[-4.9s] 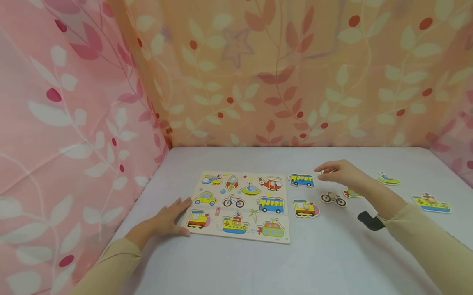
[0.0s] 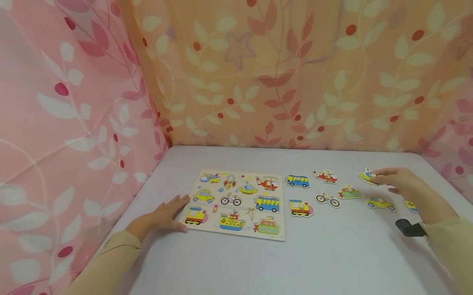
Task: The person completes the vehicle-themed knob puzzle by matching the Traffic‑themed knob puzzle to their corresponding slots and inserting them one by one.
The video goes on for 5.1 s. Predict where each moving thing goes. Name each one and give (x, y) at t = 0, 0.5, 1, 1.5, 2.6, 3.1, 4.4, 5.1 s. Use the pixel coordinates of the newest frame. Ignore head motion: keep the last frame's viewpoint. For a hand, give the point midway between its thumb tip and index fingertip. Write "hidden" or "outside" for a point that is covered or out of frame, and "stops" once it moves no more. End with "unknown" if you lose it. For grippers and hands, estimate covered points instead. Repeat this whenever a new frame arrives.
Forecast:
yellow and blue UFO puzzle piece: hidden (354, 178) (338, 179) (325, 181) (295, 183) (284, 186) (255, 189) (247, 189)

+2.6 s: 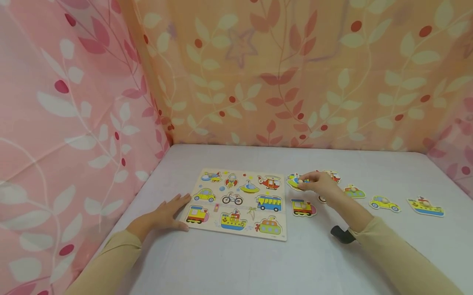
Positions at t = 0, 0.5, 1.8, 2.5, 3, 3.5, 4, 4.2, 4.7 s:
yellow and blue UFO puzzle piece: (297, 183) (287, 185) (257, 188) (249, 188) stops
right hand: (297, 184) (286, 186) (258, 188) (250, 187) (249, 187) (248, 190) (259, 185) (267, 182) (290, 180)

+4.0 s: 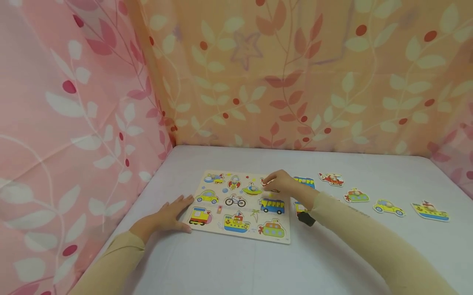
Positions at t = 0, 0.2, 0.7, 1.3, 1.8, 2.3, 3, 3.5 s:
right hand: (263, 187) (271, 184) (293, 182) (317, 177) (327, 177) (332, 177) stops

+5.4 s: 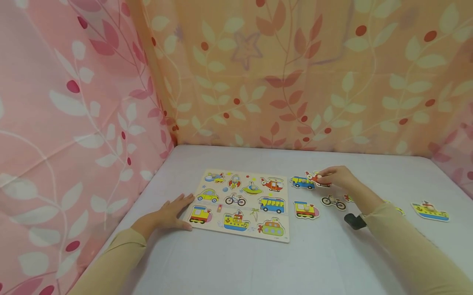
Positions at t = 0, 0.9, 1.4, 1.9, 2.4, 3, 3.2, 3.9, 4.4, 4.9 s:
red helicopter puzzle piece: (319, 179) (294, 181) (281, 182) (274, 183) stops
right hand: (317, 177) (292, 179) (281, 179) (274, 181) (270, 183) (274, 183) (281, 180) (318, 184) (350, 187) (374, 189)

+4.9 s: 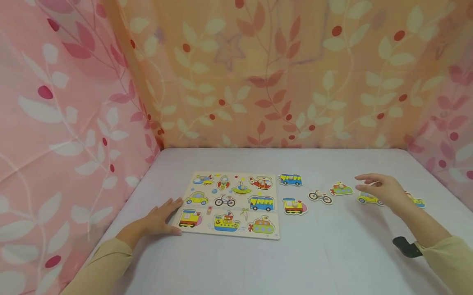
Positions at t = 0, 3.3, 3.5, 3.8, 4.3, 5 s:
yellow car puzzle piece: (370, 197) hidden (339, 191) (328, 192) (316, 190) (304, 188)

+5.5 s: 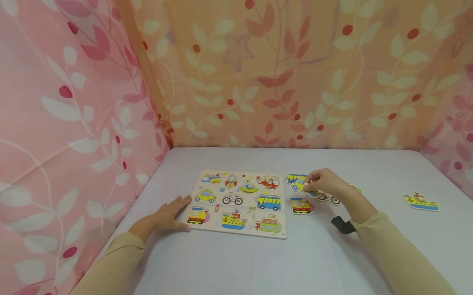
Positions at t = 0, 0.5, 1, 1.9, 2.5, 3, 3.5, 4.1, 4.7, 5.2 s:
yellow car puzzle piece: (304, 186) (296, 184) (289, 185) (264, 186) (251, 187) (241, 187) (230, 190) (220, 190) (208, 193) (204, 195)
right hand: (303, 188) (294, 187) (287, 187) (264, 187) (250, 188) (240, 190) (230, 193) (220, 191) (208, 191) (204, 196)

